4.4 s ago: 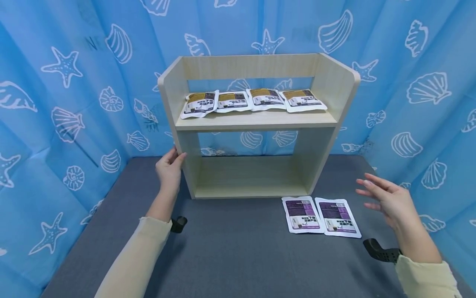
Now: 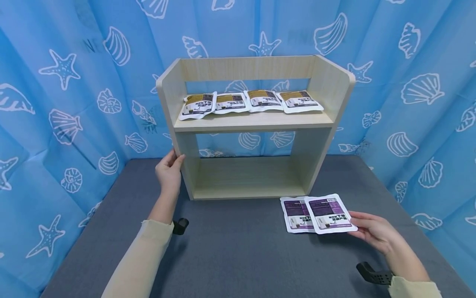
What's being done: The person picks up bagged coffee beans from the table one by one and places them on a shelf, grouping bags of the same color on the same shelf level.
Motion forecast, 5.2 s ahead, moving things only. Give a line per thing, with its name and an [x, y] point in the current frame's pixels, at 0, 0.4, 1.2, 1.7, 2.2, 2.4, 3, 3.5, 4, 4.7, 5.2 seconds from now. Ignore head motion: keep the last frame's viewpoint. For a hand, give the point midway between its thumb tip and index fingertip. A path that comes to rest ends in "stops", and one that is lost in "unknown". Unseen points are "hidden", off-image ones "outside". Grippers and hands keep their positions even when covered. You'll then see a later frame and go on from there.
purple and white coffee bag: [330, 214] [318, 213] [300, 206] [291, 197] [289, 191] [286, 190] [279, 186] [275, 183] [274, 182] [272, 179] [271, 177]
right hand: [352, 215] [341, 214] [321, 205] [313, 197] [310, 192] [307, 190] [299, 186] [295, 183] [293, 182] stops

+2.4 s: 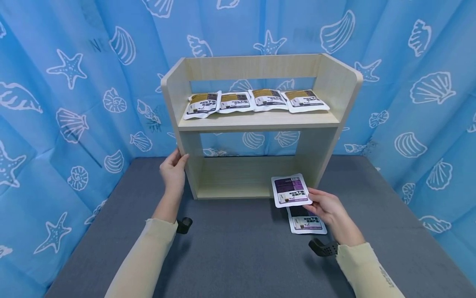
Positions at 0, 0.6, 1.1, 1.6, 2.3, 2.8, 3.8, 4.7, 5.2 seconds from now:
purple and white coffee bag: [291, 190] [283, 186] [279, 184] [278, 182] [276, 179] stops
right hand: [312, 191] [304, 186] [299, 184] [297, 182] [294, 179] [294, 181] [298, 183] [324, 196] [333, 205]

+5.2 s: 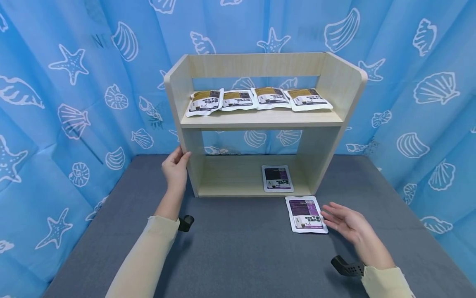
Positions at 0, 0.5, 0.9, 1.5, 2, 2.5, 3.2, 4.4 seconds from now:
purple and white coffee bag: [306, 214] [306, 214] [306, 214] [305, 213] [306, 212] [307, 211] [297, 205] [277, 194]
right hand: [335, 204] [339, 209] [337, 211] [328, 211] [326, 211] [328, 208] [318, 202] [300, 191]

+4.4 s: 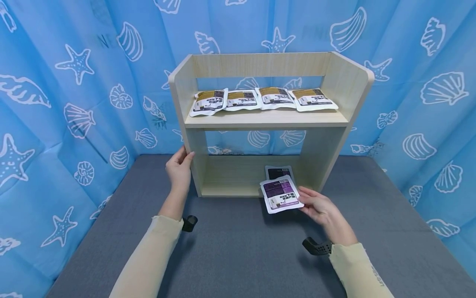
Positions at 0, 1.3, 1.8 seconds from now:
purple and white coffee bag: [281, 195] [259, 186] [249, 183]
right hand: [304, 191] [279, 185] [270, 183]

